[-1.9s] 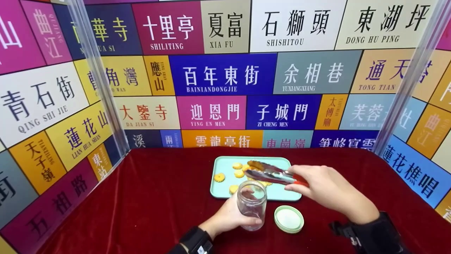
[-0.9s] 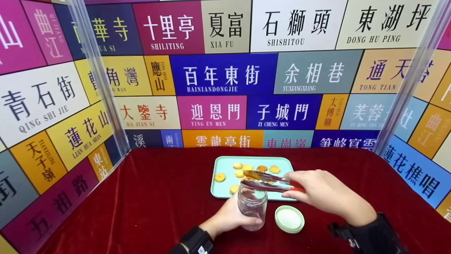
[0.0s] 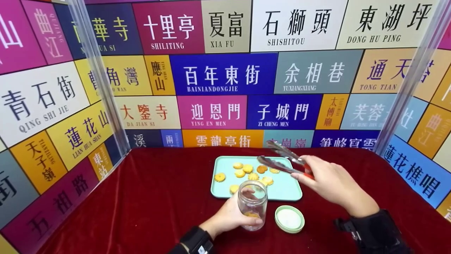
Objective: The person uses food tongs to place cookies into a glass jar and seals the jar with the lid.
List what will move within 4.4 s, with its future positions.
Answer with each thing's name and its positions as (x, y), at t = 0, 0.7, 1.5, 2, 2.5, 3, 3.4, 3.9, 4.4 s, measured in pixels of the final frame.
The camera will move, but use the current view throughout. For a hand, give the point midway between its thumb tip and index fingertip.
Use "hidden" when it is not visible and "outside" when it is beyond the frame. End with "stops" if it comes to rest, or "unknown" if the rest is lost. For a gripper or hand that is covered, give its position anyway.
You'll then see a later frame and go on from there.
metal tongs with red handles: (288, 161) (285, 180) (279, 188) (278, 186) (285, 180) (285, 185) (286, 177) (289, 165) (282, 171)
yellow butter cookie: (262, 183) (262, 183) (262, 183) (263, 183) (268, 174) (269, 179) (270, 172) (268, 158) (256, 164)
right hand: (300, 169) (297, 183) (292, 192) (292, 190) (299, 185) (299, 189) (301, 183) (302, 172) (296, 174)

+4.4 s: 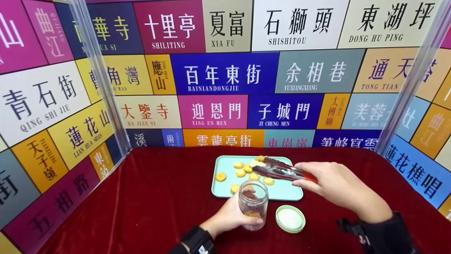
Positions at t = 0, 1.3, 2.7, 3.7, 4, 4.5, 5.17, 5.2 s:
metal tongs with red handles: (283, 171) (279, 184) (292, 165) (283, 184) (290, 185) (290, 186) (291, 178) (292, 178)
yellow butter cookie: (256, 164) (253, 180) (249, 211) stops
yellow butter cookie: (268, 181) (268, 181) (268, 181) (272, 179) (278, 180) (279, 181) (278, 173) (278, 173)
right hand: (297, 174) (293, 187) (301, 173) (295, 189) (301, 190) (302, 191) (304, 185) (304, 185)

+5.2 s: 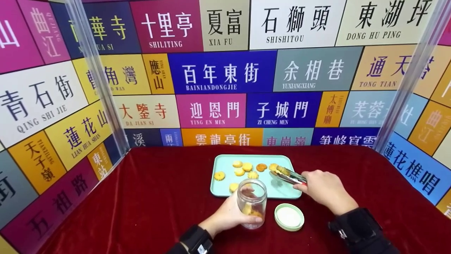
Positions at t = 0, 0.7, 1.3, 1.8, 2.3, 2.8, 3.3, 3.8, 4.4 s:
metal tongs with red handles: (290, 176) (291, 166) (285, 169) (277, 177) (273, 183) (273, 182) (273, 179) (278, 171) (297, 164)
yellow butter cookie: (277, 171) (276, 159) (263, 162) (254, 172) (250, 178) (250, 177) (250, 193) (259, 211) (259, 211)
right hand: (303, 183) (304, 173) (299, 174) (293, 182) (289, 188) (288, 186) (288, 184) (293, 179) (308, 172)

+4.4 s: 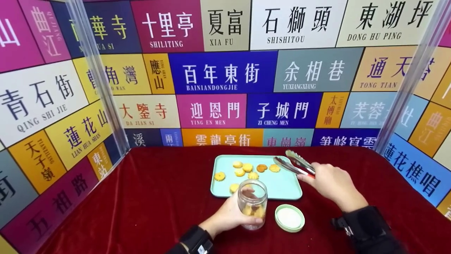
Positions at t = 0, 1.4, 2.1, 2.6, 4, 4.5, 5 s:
metal tongs with red handles: (297, 164) (288, 172) (291, 178) (295, 170) (279, 172) (273, 182) (271, 184)
yellow butter cookie: (275, 168) (278, 167) (279, 171) (283, 164) (258, 164) (252, 174) (251, 177)
right hand: (308, 173) (299, 174) (303, 183) (307, 177) (294, 176) (289, 186) (288, 188)

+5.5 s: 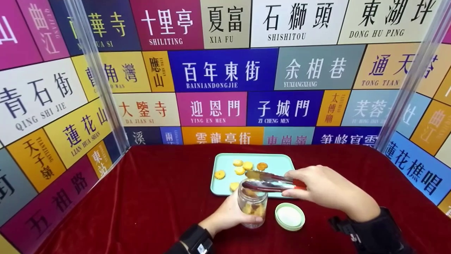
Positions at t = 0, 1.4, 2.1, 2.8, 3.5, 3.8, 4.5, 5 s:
metal tongs with red handles: (273, 183) (292, 169) (283, 170) (274, 168) (275, 168) (279, 166) (289, 172) (294, 163)
orange-brown cookie: (262, 166) (262, 166) (262, 166) (262, 166) (264, 166) (266, 163) (274, 167) (277, 156)
right hand: (288, 186) (304, 174) (298, 176) (286, 172) (287, 171) (291, 168) (301, 177) (306, 169)

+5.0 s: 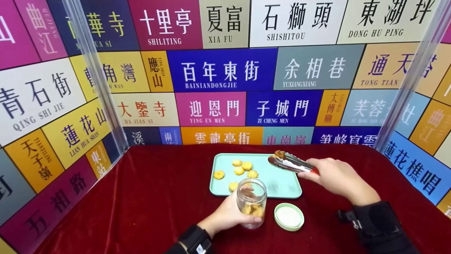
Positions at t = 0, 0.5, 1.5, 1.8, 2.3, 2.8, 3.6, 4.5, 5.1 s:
metal tongs with red handles: (293, 163) (292, 159) (276, 180) (276, 180) (278, 179) (278, 174) (288, 171) (266, 172) (268, 177)
orange-brown cookie: (276, 157) (269, 152) (249, 179) (250, 179) (252, 177) hidden hidden hidden hidden
right hand: (305, 169) (305, 167) (292, 186) (294, 188) (293, 184) (293, 178) (302, 178) (278, 179) (280, 182)

